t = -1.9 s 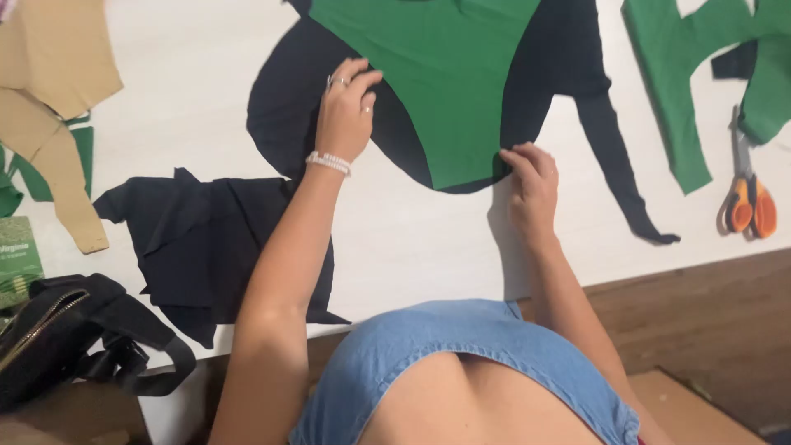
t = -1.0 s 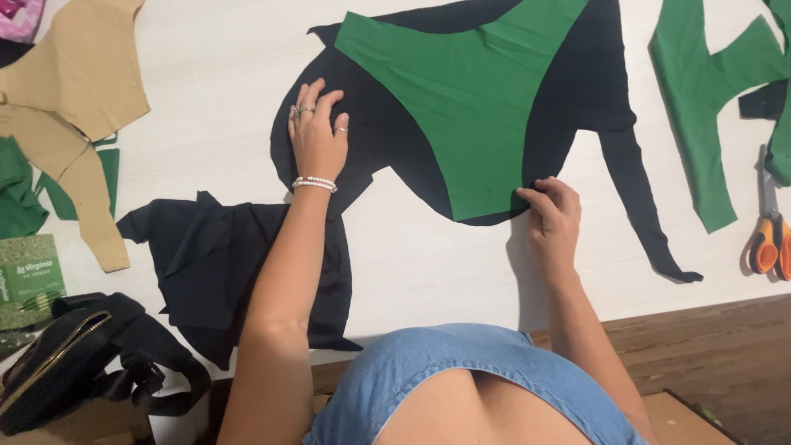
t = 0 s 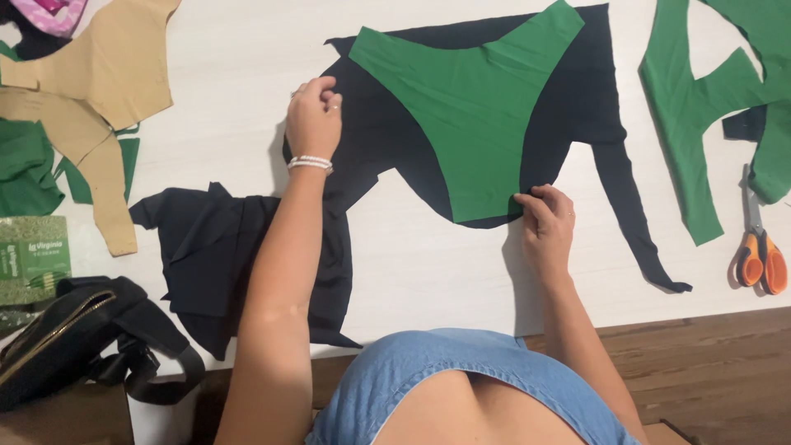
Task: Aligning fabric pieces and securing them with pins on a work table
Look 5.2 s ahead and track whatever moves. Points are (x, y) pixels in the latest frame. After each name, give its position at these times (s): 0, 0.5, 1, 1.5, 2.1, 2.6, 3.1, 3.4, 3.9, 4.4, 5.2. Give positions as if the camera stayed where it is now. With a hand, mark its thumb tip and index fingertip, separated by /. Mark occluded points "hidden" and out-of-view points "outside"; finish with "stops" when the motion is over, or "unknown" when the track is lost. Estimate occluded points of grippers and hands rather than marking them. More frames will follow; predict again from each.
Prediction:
left hand: (334, 98)/(335, 84) (364, 59)/(347, 50) (362, 61)/(344, 48) (362, 61)/(344, 49) (362, 62)/(344, 49) (364, 62)/(342, 52) (365, 62)/(343, 51) (363, 60)/(342, 50) (363, 61)/(342, 51) (324, 57)/(311, 39) (62, 325)/(70, 309)
right hand: (529, 204)/(518, 196) (529, 207)/(519, 198) (529, 206)/(518, 197) (530, 206)/(518, 198) (529, 207)/(518, 198) (527, 205)/(517, 199) (527, 205)/(517, 198) (540, 209)/(535, 204) (535, 213)/(532, 200) (521, 213)/(524, 196) (401, 272)/(388, 263)

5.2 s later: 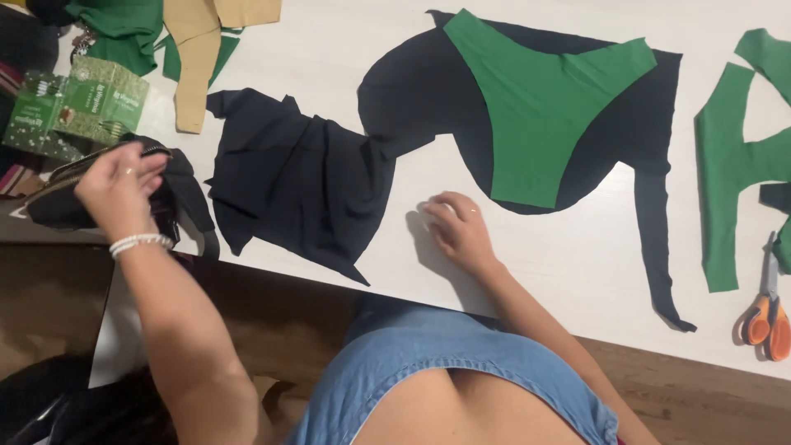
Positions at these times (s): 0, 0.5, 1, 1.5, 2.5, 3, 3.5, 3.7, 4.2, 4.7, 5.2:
black half-moon fabric scrap: (262, 155) (262, 155) (262, 155) (262, 155) (263, 97) (263, 62) (495, 174) (531, 249) (671, 265) (579, 267) (566, 256)
pinned green fabric with black gusset: (772, 62) (772, 62) (772, 62) (772, 62) (772, 62) (772, 62) (772, 62) (772, 62) (772, 62) outside outside
left hand: (134, 153)/(144, 144) (126, 183)/(136, 174) (153, 161)/(160, 158) (280, 223)/(270, 207) unknown
right hand: (433, 222)/(426, 206) (435, 229)/(425, 215) (437, 226)/(429, 214) (406, 245)/(392, 226) (401, 248)/(395, 240) (400, 249)/(398, 238) (539, 231)/(533, 193) (578, 248)/(585, 229) (757, 283)/(758, 281) (748, 228)/(762, 200) outside

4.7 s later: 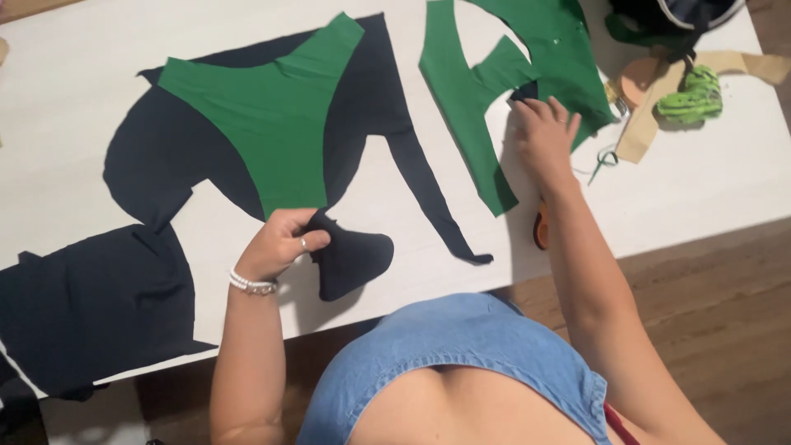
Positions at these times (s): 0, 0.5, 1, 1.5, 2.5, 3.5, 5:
black half-moon fabric scrap: (349, 256) (331, 251) (313, 275) (155, 316) (19, 163) (2, 147) (18, 172)
pinned green fabric with black gusset: (566, 56) (574, 71) (298, 21) stops
left hand: (331, 239)/(333, 239) (321, 234)/(326, 238) (302, 262)/(303, 267) (134, 310)/(146, 296) (21, 209)/(1, 190) (46, 185)/(16, 160) (56, 258)/(49, 231)
right hand: (521, 138)/(517, 108) (644, 85)/(614, 76) (449, 216)/(458, 214) outside (241, 313)/(244, 302) (242, 297)/(250, 280) (185, 294)/(180, 273)

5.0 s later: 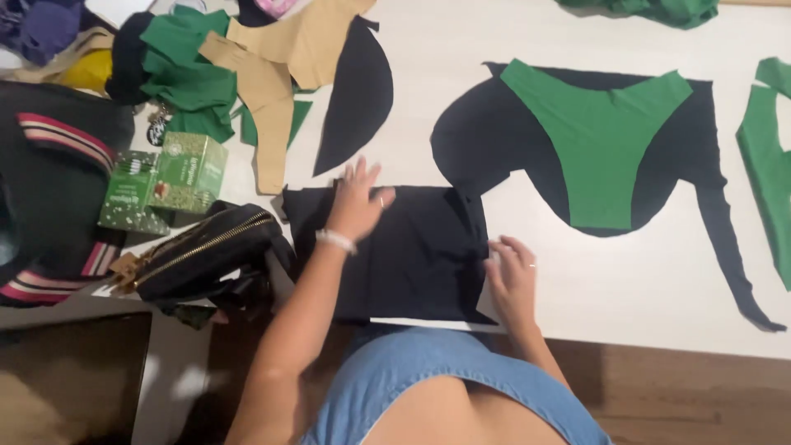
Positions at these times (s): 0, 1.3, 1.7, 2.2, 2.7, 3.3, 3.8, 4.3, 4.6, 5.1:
roughly rectangular black fabric piece: (395, 253) (385, 233) (374, 248) (341, 227) (344, 222) (361, 233) (387, 232) (380, 243) (376, 239) (360, 241)
orange-handled scissors: hidden hidden hidden hidden hidden hidden outside outside (567, 283) (526, 226)
left hand: (395, 194)/(380, 168) (304, 214)/(310, 200) (301, 213)/(279, 193) (264, 191)/(252, 188) (394, 254)/(400, 235) (470, 208)/(466, 188) (463, 191)/(464, 188) (472, 202)/(483, 187) (476, 206)/(490, 185) (471, 208)/(488, 178)
right hand: (489, 265)/(493, 245) (507, 235)/(511, 240) (456, 247)/(463, 224) (475, 238)/(464, 218) (474, 211)/(475, 183) (517, 228)/(514, 208) outside outside/(783, 320) (585, 317)/(567, 278) (544, 249)/(519, 224)

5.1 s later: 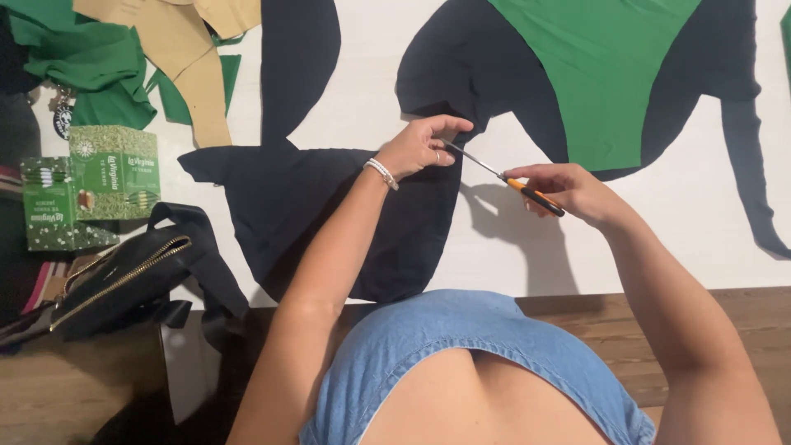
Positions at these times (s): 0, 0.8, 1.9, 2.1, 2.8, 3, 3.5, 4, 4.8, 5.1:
large black fabric with long tail: (677, 87) (677, 87) (680, 84) (673, 81) (664, 50) stops
roughly rectangular black fabric piece: (328, 220) (370, 233) (494, 212) (494, 212) (494, 212) (494, 212) (466, 222) (429, 220) stops
orange-handled scissors: (513, 183) outside outside stops
left hand: (450, 161)/(467, 122) (463, 206)/(476, 192) (521, 30)/(489, 10) (513, 21)/outside (501, 11)/outside (467, 122)/(450, 89) (439, 196)/(411, 177) (354, 241)/(348, 224) stops
right hand: (535, 206)/(506, 178) outside (770, 72)/(776, 47) (726, 30)/outside (742, 15)/outside (766, 119)/(768, 92) (730, 196)/(728, 183) (596, 261)/(583, 244) outside outside

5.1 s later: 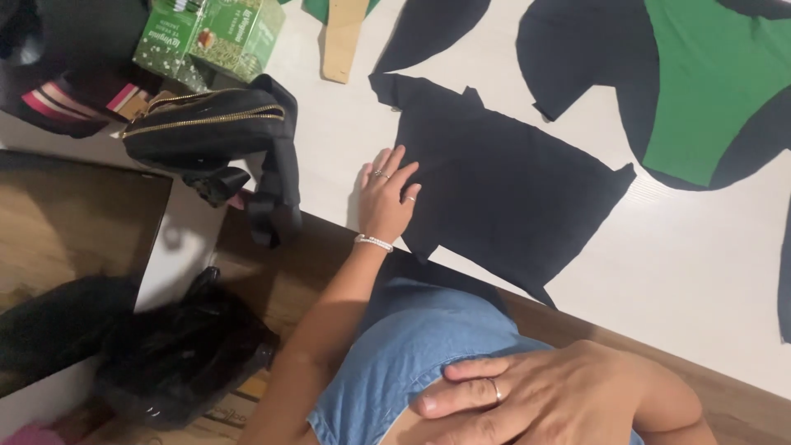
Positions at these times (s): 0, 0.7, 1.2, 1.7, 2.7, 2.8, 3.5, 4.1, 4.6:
green brief-shaped fabric piece: (711, 74) (711, 74) (711, 74) (711, 74) (711, 74) (697, 107) (718, 91) (730, 89) (738, 76)
roughly rectangular black fabric piece: (501, 198) (501, 198) (451, 167) (456, 162) stops
left hand: (418, 185)/(417, 164) (407, 180)/(412, 161) (359, 137)/(373, 122) (352, 123)/(367, 115) (631, 160)/(662, 152) (631, 158)/(661, 152) (657, 163)/(670, 156) (650, 166)/(660, 165) (635, 135)/(658, 135)
right hand: outside/(475, 431) (545, 410)/(471, 334) (635, 283)/(658, 269) (666, 296)/(679, 287) (718, 196)/(720, 174) (715, 188)/(714, 178) (723, 181)/(724, 175) (724, 189)/(726, 187) (773, 165)/(773, 162)

